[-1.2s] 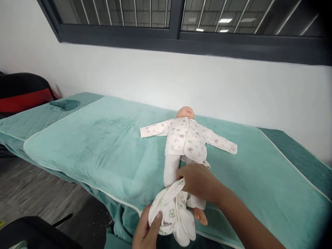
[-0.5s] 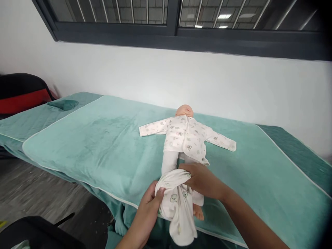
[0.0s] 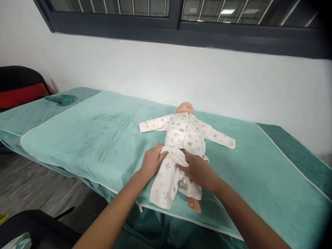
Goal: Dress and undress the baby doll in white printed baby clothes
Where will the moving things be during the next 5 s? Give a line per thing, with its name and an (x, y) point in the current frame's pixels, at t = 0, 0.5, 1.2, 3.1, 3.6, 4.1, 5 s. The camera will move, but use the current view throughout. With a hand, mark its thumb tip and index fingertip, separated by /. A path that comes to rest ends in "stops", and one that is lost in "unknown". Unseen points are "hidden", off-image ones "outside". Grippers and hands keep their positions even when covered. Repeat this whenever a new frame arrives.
white printed baby pants: (171, 176) (175, 164) (178, 169) (182, 157) (183, 153) (187, 144) (187, 151)
white printed baby shirt: (187, 133) (187, 133) (189, 122) (186, 125) stops
baby doll: (184, 149) (184, 149) (184, 149) (184, 136) (182, 133) (186, 128) (189, 130)
left hand: (166, 151)/(165, 151) (164, 136)/(167, 140) (179, 135)/(181, 135) (171, 126)/(169, 130) (168, 134)/(168, 134) (170, 126)/(166, 132) (172, 128)/(176, 127)
right hand: (178, 164)/(186, 170) (180, 154)/(183, 155) (190, 137)/(190, 141) (200, 135)/(199, 138) unknown

